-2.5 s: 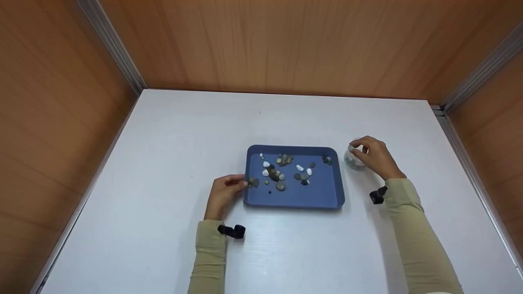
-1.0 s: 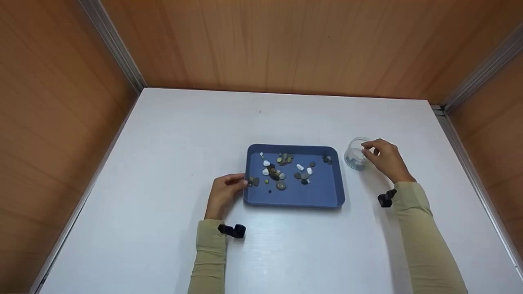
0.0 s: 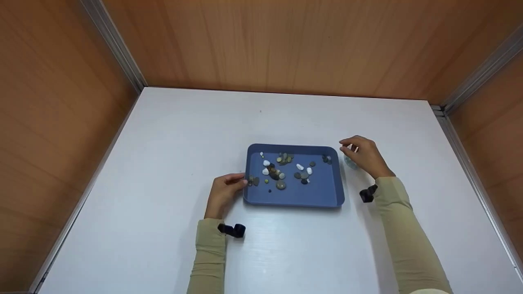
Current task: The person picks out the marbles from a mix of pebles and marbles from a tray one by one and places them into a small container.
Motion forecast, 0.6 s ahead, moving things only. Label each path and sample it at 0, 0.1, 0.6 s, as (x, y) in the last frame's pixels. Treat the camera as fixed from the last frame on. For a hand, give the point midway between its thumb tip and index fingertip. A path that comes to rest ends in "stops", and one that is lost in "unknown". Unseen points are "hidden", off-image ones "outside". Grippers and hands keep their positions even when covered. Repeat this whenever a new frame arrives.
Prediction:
right hand: (336, 146) (333, 147) (309, 151)

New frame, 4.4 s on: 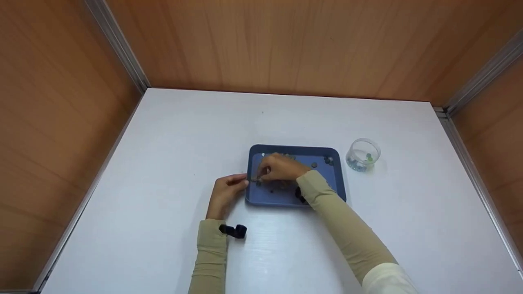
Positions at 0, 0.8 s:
dark blue glass marble: (259, 178) (279, 167)
right hand: (255, 179) (276, 167)

